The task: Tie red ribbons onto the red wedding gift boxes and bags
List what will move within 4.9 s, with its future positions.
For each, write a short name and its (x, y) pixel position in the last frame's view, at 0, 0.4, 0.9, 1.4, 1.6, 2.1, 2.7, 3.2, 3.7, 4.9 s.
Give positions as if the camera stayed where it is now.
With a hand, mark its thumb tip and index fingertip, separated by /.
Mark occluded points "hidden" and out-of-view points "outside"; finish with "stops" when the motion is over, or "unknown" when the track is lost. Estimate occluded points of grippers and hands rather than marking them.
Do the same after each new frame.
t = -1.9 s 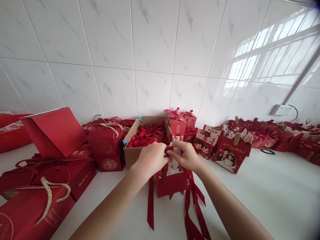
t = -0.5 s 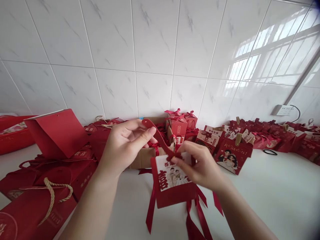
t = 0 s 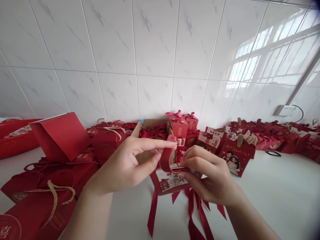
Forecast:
red gift box with wedding family picture: (170, 179) (171, 178) (174, 180) (179, 170) (180, 166) (184, 154) (183, 150) (190, 149) (184, 158) (300, 131)
red handle strap: (166, 155) (167, 162) (168, 165) (172, 174) (175, 173) (178, 166) (178, 168) (181, 174) (179, 152) outside
right hand: (182, 171)/(181, 175) (184, 171)/(186, 177) (186, 173)/(188, 178) (194, 169)/(188, 175) (194, 168)/(189, 169) (195, 160)/(186, 147) (196, 158)/(193, 159) (199, 160)/(199, 165) (193, 155)/(196, 159) (304, 125)/(319, 132)

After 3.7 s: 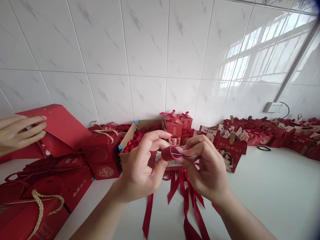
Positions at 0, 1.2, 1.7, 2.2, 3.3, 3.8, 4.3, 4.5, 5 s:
red gift box with wedding family picture: (176, 159) (284, 126) hidden hidden (248, 156) stops
red handle strap: (169, 153) outside hidden hidden hidden hidden hidden hidden hidden
cardboard box of red ribbons: (138, 139) (138, 139) (138, 139) (138, 139) (140, 146) (144, 144) stops
left hand: (170, 158)/(172, 138) (161, 147)/(155, 118) (139, 133)/(139, 133) (61, 129)/(51, 128) (128, 159)/(135, 155) (151, 170)/(149, 162) (149, 145)/(148, 139) (152, 163)/(151, 147) (146, 147)/(145, 149)
right hand: (183, 156)/(185, 159) (288, 121)/(300, 127) (273, 131)/(289, 133) unknown

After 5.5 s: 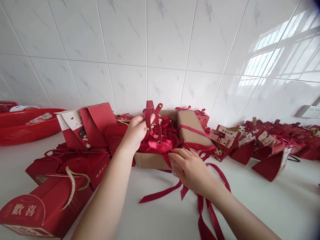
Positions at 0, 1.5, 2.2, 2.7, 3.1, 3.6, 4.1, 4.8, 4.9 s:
cardboard box of red ribbons: (159, 141) (164, 130) (164, 138) (163, 138) (160, 140) (164, 136) (159, 132) stops
red handle strap with gold stud: (153, 115) (190, 139) (206, 140) (202, 155) (189, 159) (189, 155) (207, 157) (217, 181) (218, 182)
left hand: (157, 114)/(160, 117) (189, 160)/(179, 156) (161, 158)/(163, 159) (157, 179)/(163, 172) (157, 181)/(163, 172) (167, 155)/(168, 150) (160, 146)/(168, 134) (211, 167)/(219, 163) (209, 168)/(216, 164)
right hand: (177, 164)/(170, 161) (200, 139)/(198, 134) (214, 127)/(209, 123) (200, 136)/(195, 134) (184, 143)/(182, 138) (189, 140)/(189, 138) (213, 143)/(210, 138) (221, 165)/(218, 165) (221, 165)/(219, 167)

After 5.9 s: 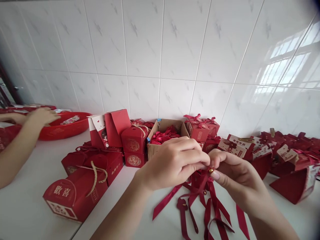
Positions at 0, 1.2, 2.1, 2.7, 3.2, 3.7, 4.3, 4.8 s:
red handle strap with gold stud: (206, 177) (213, 167) (194, 165) (203, 175) (217, 169) (217, 160) (220, 162) (212, 151)
gift box with plain red back: (118, 127) (118, 127) (118, 123) (124, 112) (202, 167) (205, 171) (215, 171) (217, 163)
left hand: (206, 163)/(208, 166) (205, 157)/(208, 166) (119, 127)/(108, 123) (120, 114)/(90, 110) (200, 142)/(192, 137) (210, 150)/(207, 146) (213, 157)/(212, 152) (214, 167)/(200, 140)
right hand: (208, 170)/(212, 171) (216, 166)/(223, 164) (217, 161)/(222, 159) (225, 171)/(230, 170) (230, 163)/(235, 164) (226, 157)/(228, 155) (230, 158)/(240, 153) (231, 146)/(242, 150)

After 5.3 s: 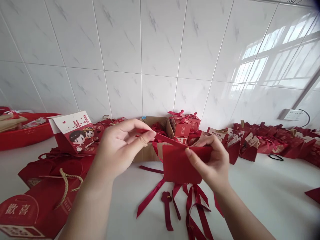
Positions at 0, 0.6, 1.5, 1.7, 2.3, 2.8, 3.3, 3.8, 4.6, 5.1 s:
red handle strap with gold stud: (167, 140) (164, 162) (172, 159) (173, 161) (174, 168) (175, 177) (174, 172) (175, 171) (177, 161) (178, 154)
gift box with plain red back: (184, 163) (189, 172) (192, 169) (192, 170) (195, 170) (194, 166) (195, 165) (195, 165) (197, 165) (186, 167)
left hand: (159, 134)/(155, 137) (168, 148)/(181, 141) (176, 157)/(189, 156) (176, 158)/(190, 158) (177, 164)/(189, 166) (181, 178)/(187, 174) (180, 172)/(186, 175) (180, 170)/(188, 174) (186, 163)/(182, 151) (184, 155)/(175, 146)
right hand: (188, 150)/(199, 150) (182, 170)/(189, 170) (187, 168)/(197, 166) (187, 168)/(197, 167) (187, 169)/(198, 167) (192, 171)/(202, 170) (191, 171)/(201, 171) (191, 169)/(202, 169) (192, 165)/(204, 166) (186, 156)/(196, 157)

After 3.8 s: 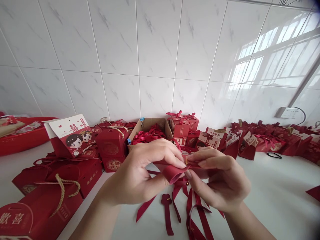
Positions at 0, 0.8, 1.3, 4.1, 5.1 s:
red handle strap with gold stud: (173, 174) (174, 164) (176, 156) hidden hidden
gift box with plain red back: (193, 167) (194, 166) (184, 169) (269, 160) (269, 160)
red and white gift box with cartoon couple: (71, 137) (71, 137) (71, 137) (129, 144) (158, 168)
dark red strap with flower-shaped end: (167, 213) (167, 213) (167, 213) (171, 216) (176, 214)
left hand: (177, 173)/(186, 176) (184, 165)/(179, 154) (182, 157)/(172, 148) (130, 122)/(116, 116) (163, 152)/(159, 150)
right hand: (189, 171)/(200, 171) (190, 167)/(201, 168) (184, 158)/(194, 159) (165, 212)/(168, 198) (170, 197)/(166, 198)

